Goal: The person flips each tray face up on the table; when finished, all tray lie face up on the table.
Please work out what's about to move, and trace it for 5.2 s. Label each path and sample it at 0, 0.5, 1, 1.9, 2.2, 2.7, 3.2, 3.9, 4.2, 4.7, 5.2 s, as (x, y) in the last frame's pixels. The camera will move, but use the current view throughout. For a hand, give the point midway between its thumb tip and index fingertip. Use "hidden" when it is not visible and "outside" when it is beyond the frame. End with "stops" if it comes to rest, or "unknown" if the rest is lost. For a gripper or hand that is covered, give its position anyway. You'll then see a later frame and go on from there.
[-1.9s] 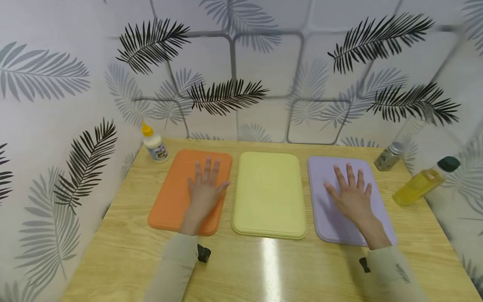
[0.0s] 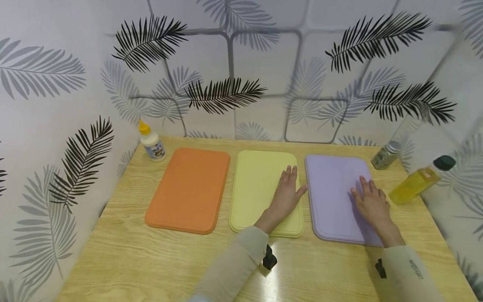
purple tray: (345, 197) (345, 197) (345, 197) (346, 198) (348, 198) (349, 194) (349, 192) (351, 187) (351, 184) (348, 179) (344, 175)
left hand: (298, 174) (315, 182) (315, 190) (313, 195) (313, 194) (312, 193) (313, 192) (323, 206) (329, 214) stops
right hand: (349, 179) (351, 180) (351, 184) (359, 183) (366, 182) (370, 176) (370, 171) (370, 163) (367, 159) (360, 149) (349, 143)

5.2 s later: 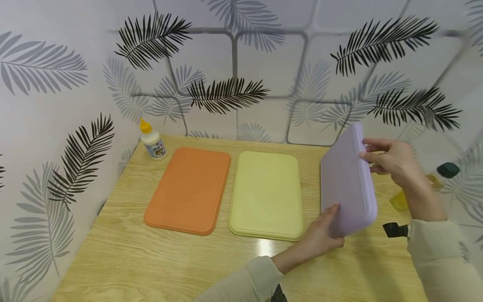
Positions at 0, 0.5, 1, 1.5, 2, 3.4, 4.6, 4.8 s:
purple tray: (346, 180) (335, 176) (328, 176) (323, 178) (323, 185) (328, 194) (347, 198) (349, 199)
left hand: (333, 216) (330, 207) (327, 194) (321, 186) (308, 189) (296, 187) (307, 191) (307, 192)
right hand: (352, 147) (333, 143) (323, 143) (315, 144) (313, 147) (345, 199) (367, 199) (370, 201)

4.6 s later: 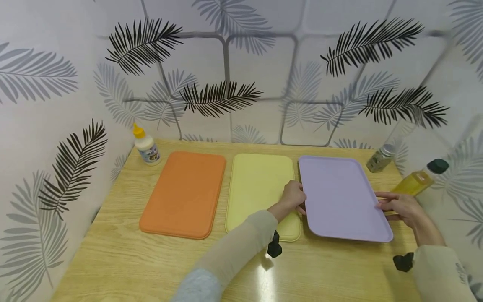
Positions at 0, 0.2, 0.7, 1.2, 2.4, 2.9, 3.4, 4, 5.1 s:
right hand: (361, 197) (364, 199) (367, 198) (368, 199) (332, 181) (294, 183) (284, 189) (283, 185) (291, 176)

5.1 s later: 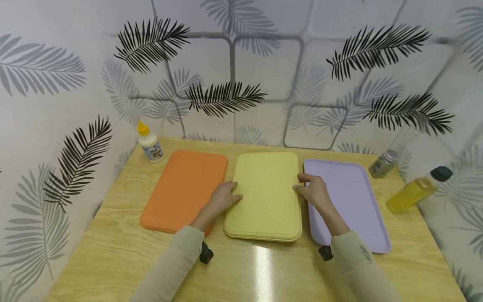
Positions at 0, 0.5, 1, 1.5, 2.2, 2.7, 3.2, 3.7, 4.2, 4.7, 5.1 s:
yellow tray: (265, 195) (266, 194) (268, 192) (270, 192) (267, 189) (266, 185) (262, 182) (256, 179) (252, 179) (250, 181) (248, 182)
left hand: (241, 186) (241, 196) (249, 212) (249, 218) (247, 220) (250, 221) (251, 221) (252, 215) (249, 199) (248, 195) (235, 194)
right hand: (294, 178) (294, 175) (295, 170) (293, 168) (289, 160) (281, 152) (271, 148) (259, 145) (254, 144) (248, 144) (254, 154)

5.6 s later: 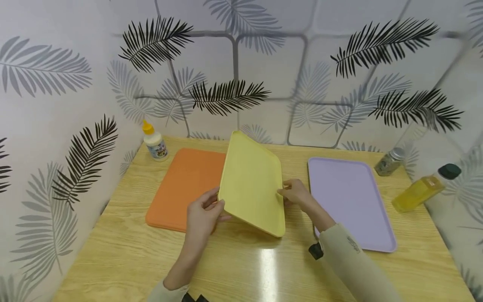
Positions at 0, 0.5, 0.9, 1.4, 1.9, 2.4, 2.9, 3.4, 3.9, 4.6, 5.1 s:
yellow tray: (253, 184) (255, 187) (258, 195) (263, 196) (267, 194) stops
left hand: (225, 192) (221, 184) (226, 180) (232, 184) (236, 183) (236, 185) (236, 186) (197, 172) (177, 178) stops
right hand: (279, 184) (284, 190) (291, 192) (295, 190) (298, 187) (297, 190) (297, 191) (288, 184) (239, 180) (223, 188) (218, 189)

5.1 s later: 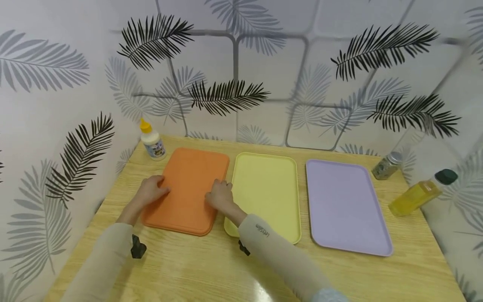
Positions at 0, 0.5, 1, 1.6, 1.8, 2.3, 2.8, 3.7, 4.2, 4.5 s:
orange tray: (189, 190) (188, 190) (188, 190) (187, 189) (188, 188) (190, 186) (195, 184) stops
left hand: (174, 180) (173, 180) (173, 179) (174, 179) (174, 179) (175, 188) (181, 202) (187, 212) stops
right hand: (215, 190) (215, 184) (224, 181) (219, 176) (220, 173) (223, 168) (223, 163) (223, 160) (219, 156) (216, 154)

